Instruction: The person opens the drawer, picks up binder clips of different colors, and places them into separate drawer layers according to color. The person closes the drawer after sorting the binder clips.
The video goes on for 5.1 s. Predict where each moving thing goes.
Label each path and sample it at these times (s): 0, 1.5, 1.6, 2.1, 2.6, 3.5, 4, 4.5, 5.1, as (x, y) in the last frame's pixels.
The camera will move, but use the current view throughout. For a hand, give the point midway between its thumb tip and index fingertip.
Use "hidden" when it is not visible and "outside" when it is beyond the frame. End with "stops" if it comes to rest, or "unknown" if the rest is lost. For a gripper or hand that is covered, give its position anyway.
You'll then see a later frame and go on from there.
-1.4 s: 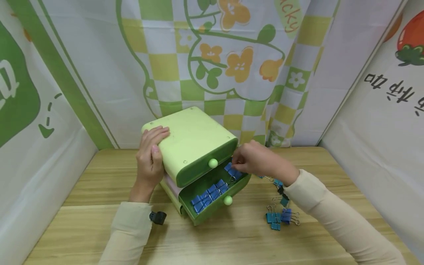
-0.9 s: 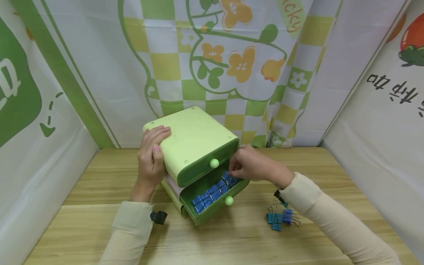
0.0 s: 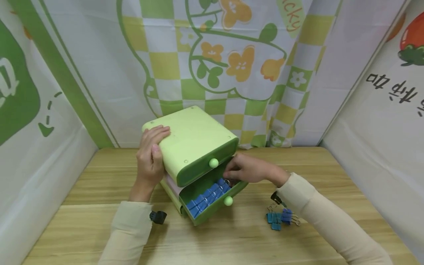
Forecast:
blue binder clip: hidden (284, 187) (284, 187) (277, 189) (270, 190) (244, 164) (235, 174) (233, 180) (232, 181)
right hand: (220, 179) (264, 179) (266, 181) (269, 188) (260, 181) (239, 158) (228, 166) (225, 171) (249, 166)

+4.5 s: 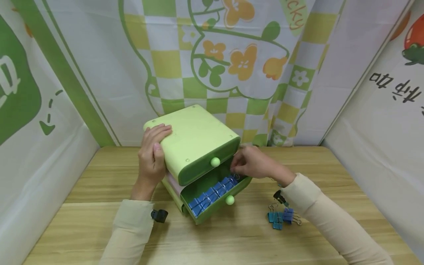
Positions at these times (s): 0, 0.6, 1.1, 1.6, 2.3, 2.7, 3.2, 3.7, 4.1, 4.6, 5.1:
blue binder clip: (288, 216) (288, 216) (288, 216) (289, 219) (289, 217) (290, 205) (288, 203) (284, 194) (268, 164) (240, 163) (229, 168)
right hand: (227, 170) (251, 165) (285, 196) (286, 213) (287, 221) (287, 205) (285, 197) (283, 189) (267, 162) (239, 158) (228, 161)

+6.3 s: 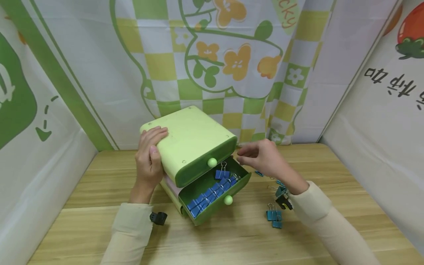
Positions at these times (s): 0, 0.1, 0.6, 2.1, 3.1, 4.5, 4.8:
green drawer with round knob: (215, 192) (215, 192) (215, 192) (207, 183) (205, 181) stops
green drawer with round knob: hidden hidden hidden (202, 198) (202, 198) (210, 200) (212, 202)
right hand: (232, 157) (233, 160) (230, 192) (208, 188) (205, 186) (217, 205) (221, 209)

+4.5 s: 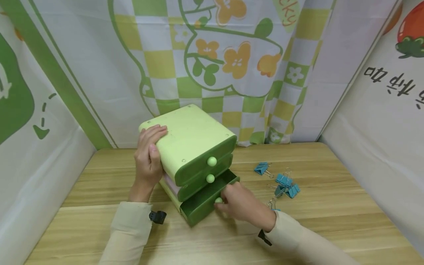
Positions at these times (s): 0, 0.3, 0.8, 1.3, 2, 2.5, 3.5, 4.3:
green drawer with round knob: (209, 199) (211, 201) (214, 205) stops
teal binder clip: (275, 213) (275, 213) (275, 213) (275, 213) (275, 213) (275, 213) (269, 212) (251, 181)
right hand: (216, 204) (220, 208) (228, 217) (226, 220) (260, 193) (264, 201) (264, 203) (249, 176)

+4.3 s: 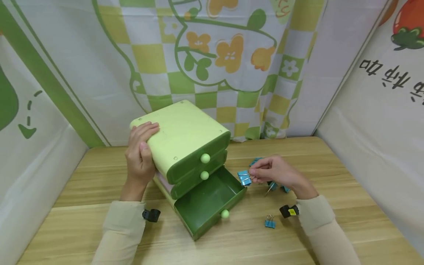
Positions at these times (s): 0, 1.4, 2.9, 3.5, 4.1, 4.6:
teal binder clip: (244, 177) (194, 220) stops
right hand: (243, 172) (190, 212) (217, 195) (253, 203) (261, 214) (261, 216)

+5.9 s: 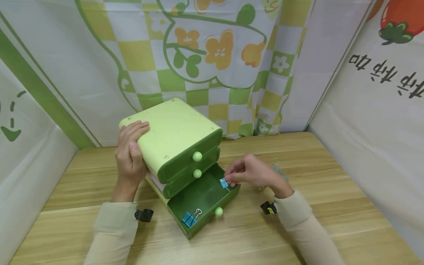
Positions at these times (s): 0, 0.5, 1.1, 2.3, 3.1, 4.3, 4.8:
small teal binder clip: (224, 183) (211, 196) (202, 211) stops
teal binder clip: (250, 160) (250, 160) (250, 160) (250, 160) (248, 161) (239, 159) (229, 164)
right hand: (221, 179) (207, 191) (197, 203) (243, 151) (247, 157) (241, 153) (232, 157)

